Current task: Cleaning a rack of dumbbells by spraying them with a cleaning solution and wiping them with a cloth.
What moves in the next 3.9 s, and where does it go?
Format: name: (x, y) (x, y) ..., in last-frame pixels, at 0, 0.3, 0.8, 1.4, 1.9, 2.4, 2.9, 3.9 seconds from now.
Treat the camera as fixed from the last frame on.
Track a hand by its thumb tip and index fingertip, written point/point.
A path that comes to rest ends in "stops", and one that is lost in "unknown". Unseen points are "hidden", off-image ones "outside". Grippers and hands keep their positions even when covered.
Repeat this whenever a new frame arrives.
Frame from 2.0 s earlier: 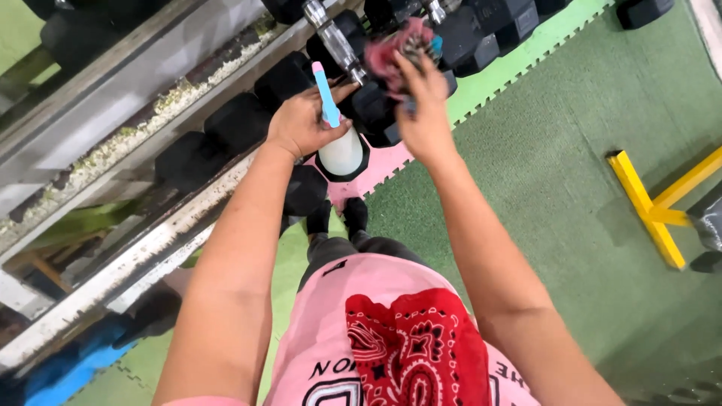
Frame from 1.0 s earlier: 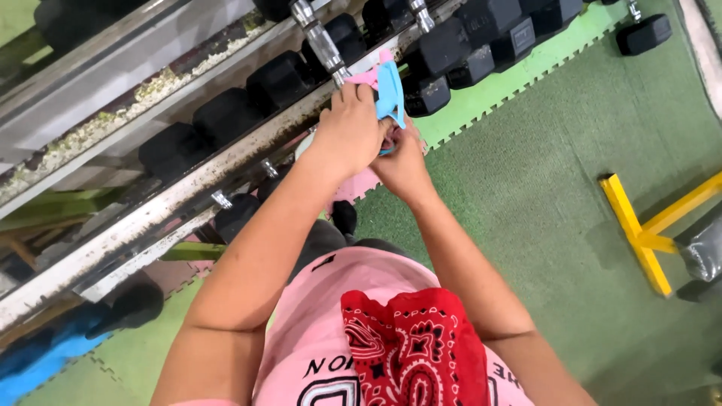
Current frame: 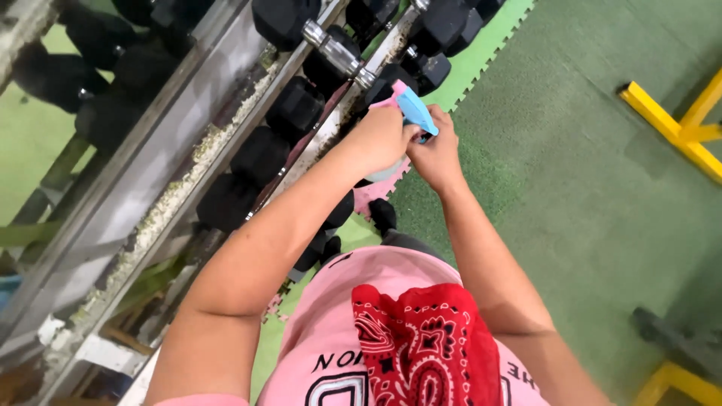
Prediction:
white spray bottle with blue and pink trigger: (397, 135) (388, 156) (366, 150) (363, 149) (364, 171) (364, 186) (374, 167) (381, 152)
pink, teal and dark patterned cloth: (424, 134) (407, 135) (369, 127) hidden hidden hidden hidden hidden
black hex dumbbell with chrome handle: (338, 54) (338, 54) (307, 62) (311, 53) (312, 80) (308, 89) (319, 72) (332, 60)
left hand: (416, 131)/(405, 131) (359, 103)/(360, 99) (321, 68)/(320, 69) (322, 65)/(326, 64) (326, 83)/(327, 85) (319, 98)/(321, 99) (323, 84)/(322, 86) (340, 71)/(339, 76)
right hand: (405, 133)/(413, 122) (381, 131)/(392, 123) (351, 132)/(363, 110) (352, 133)/(357, 126) (349, 157)/(357, 151) (348, 176)/(352, 164) (360, 163)/(364, 152) (372, 140)/(373, 130)

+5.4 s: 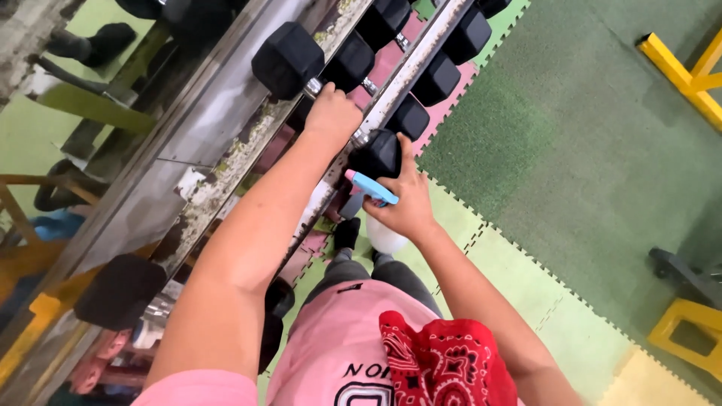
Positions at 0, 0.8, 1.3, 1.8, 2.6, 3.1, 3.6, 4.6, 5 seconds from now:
white spray bottle with blue and pink trigger: (382, 214) (398, 195) (396, 153) (394, 146) (369, 176) (339, 219) (329, 239) (319, 177) (317, 181)
black hex dumbbell with chrome handle: (337, 112) (352, 94) (348, 44) (350, 37) (327, 66) (285, 115) (263, 140) (259, 74) (259, 77)
left hand: (344, 119)/(341, 123) (356, 110)/(355, 113) (349, 70)/(347, 74) (355, 64)/(353, 69) (342, 82)/(340, 85) (307, 121)/(306, 123) (288, 140)/(288, 143) (279, 90)/(280, 93) (284, 92)/(286, 96)
right hand: (371, 204)/(376, 194) (388, 190)/(393, 181) (386, 145)/(392, 138) (385, 136)/(388, 131) (360, 168)/(363, 154) (327, 211)/(335, 203) (318, 235)/(323, 224) (306, 171)/(311, 163) (307, 173)/(310, 163)

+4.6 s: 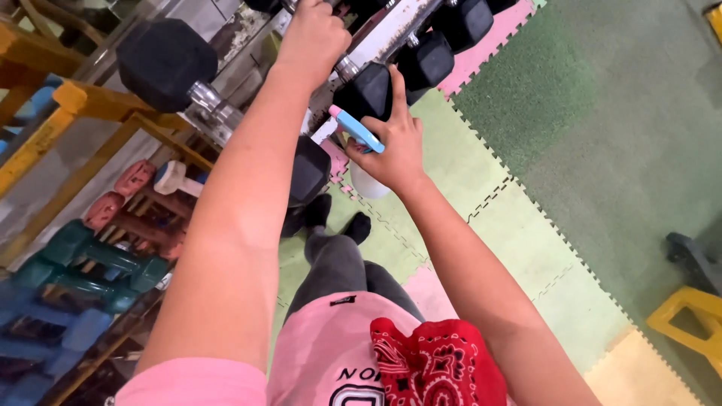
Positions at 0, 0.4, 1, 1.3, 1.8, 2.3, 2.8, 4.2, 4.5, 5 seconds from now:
white spray bottle with blue and pink trigger: (365, 158) (363, 161) (327, 188) (344, 206) (335, 218) (328, 212) (334, 210) (510, 212) (495, 208) (456, 166)
pink, teal and dark patterned cloth: hidden hidden hidden hidden hidden hidden (350, 197) (521, 227) (515, 226) (499, 191)
black hex dumbbell with chrome handle: (319, 37) (318, 41) (254, 79) (247, 91) (258, 96) (245, 96) (219, 139) (219, 139) (219, 139) hidden
left hand: (330, 42)/(330, 47) (334, 45)/(335, 50) (290, 76)/(293, 78) (286, 84)/(288, 89) (283, 93)/(283, 97) (271, 98)/(286, 84) (322, 151)/(348, 142) (496, 235)/(519, 197) (481, 236)/(498, 186) (479, 173)/(477, 143)
right hand: (352, 148)/(359, 140) (353, 151)/(358, 140) (318, 178)/(318, 168) (335, 199)/(341, 190) (328, 209)/(335, 201) (322, 205)/(335, 201) (335, 199)/(342, 189) (493, 214)/(524, 197) (484, 227)/(508, 199) (563, 187)/(514, 159)

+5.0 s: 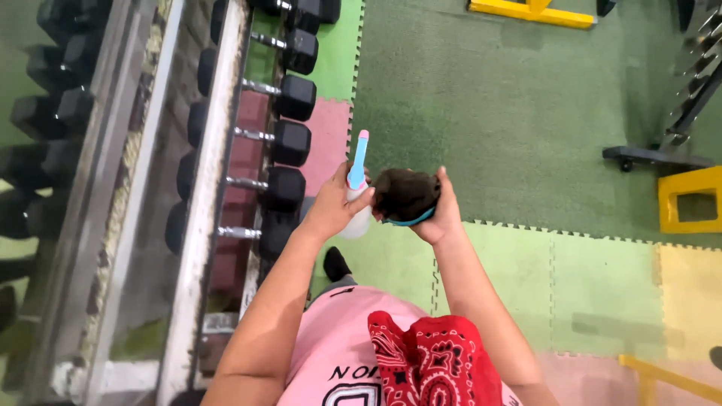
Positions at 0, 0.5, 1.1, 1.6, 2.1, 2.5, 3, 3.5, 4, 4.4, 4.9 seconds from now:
white spray bottle with blue and pink trigger: (357, 197) (318, 190) (307, 181) (334, 152) (303, 123) (237, 110) (193, 93) (195, 82) (216, 96) (220, 94) (222, 89)
pink, teal and dark patterned cloth: (405, 195) (372, 173) (357, 144) (387, 90) (361, 82) (306, 73) outside (216, 17) outside outside outside
left hand: (374, 192)/(362, 173) (338, 181)/(317, 143) (318, 169)/(310, 144) (343, 128)/(325, 105) (311, 105)/(288, 79) (242, 89)/(220, 69) (197, 66)/(178, 44) (199, 66)/(187, 46) (222, 82)/(197, 38) (226, 82)/(202, 36) (227, 76)/(206, 40)
right hand: (443, 166)/(400, 167) (382, 173)/(374, 159) (368, 128)/(353, 127) (394, 92)/(382, 86) (372, 87)/(354, 77) (311, 78)/(302, 63) (240, 31)/outside (254, 54)/(213, 32) (214, 32)/outside outside (217, 8)/outside

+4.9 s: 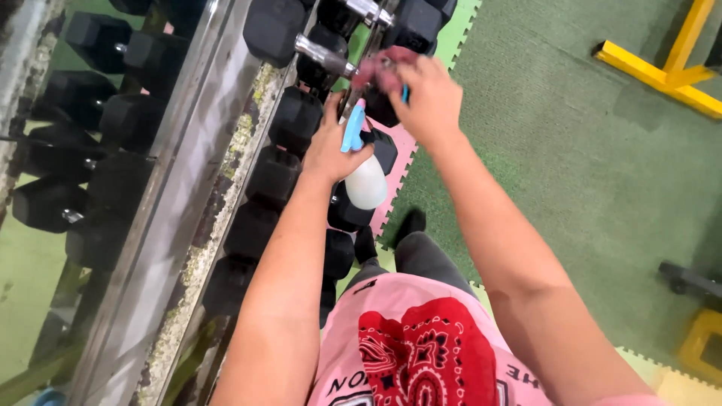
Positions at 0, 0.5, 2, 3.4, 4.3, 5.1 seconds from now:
white spray bottle with blue and pink trigger: (361, 161) (361, 167) (365, 160) (353, 162) (392, 176) (399, 177)
pink, teal and dark patterned cloth: (384, 72) (298, 38) (297, 15) (382, 119) (380, 151) (384, 153)
black hex dumbbell with chrome handle: (327, 59) (327, 59) (327, 59) (327, 59) (332, 101) (339, 107)
left hand: (370, 150)/(362, 111) (370, 150)/(361, 121) (376, 141)/(343, 85) (361, 151)/(355, 113) (354, 89)/(353, 82) (351, 85)/(332, 101)
right hand: (391, 94)/(389, 72) (341, 86)/(288, 48) (320, 37)/(307, 3) (396, 143)/(382, 131) (375, 199)/(390, 155) (382, 201)/(399, 156)

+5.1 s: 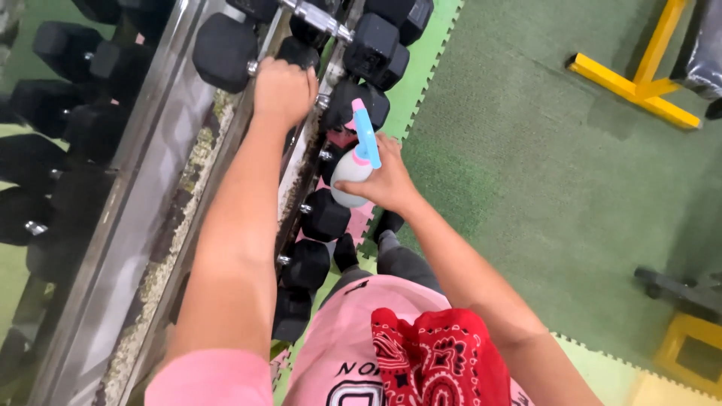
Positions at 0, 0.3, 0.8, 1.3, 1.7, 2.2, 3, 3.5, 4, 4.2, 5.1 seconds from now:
white spray bottle with blue and pink trigger: (357, 161) (355, 160) (356, 125) (316, 92) (288, 111) (330, 131) (326, 111) (328, 100) (327, 92) stops
pink, teal and dark patterned cloth: (342, 138) (338, 135) (337, 98) (304, 41) (317, 103) (272, 35) (344, 64) (309, 27) (368, 53) (369, 47) (373, 54)
black hex dumbbell with chrome handle: (288, 83) (289, 77) (286, 77) (377, 44) stops
left hand: (312, 72)/(294, 88) (318, 70)/(307, 80) (312, 82)/(308, 79) (302, 127)/(299, 65) (323, 144)/(273, 73) (357, 144)/(314, 110) (356, 120)/(301, 100) (364, 107)/(307, 95) (362, 96)/(302, 90) stops
right hand: (339, 186)/(357, 141) (340, 186)/(358, 139) (334, 155)/(358, 104) (292, 106)/(323, 55) (313, 120)/(290, 64) (314, 43)/(264, 5) (370, 71)/(337, 56) (343, 25)/(311, 2) (394, 64)/(359, 65) (403, 24)/(379, 32) (395, 76)/(371, 62)

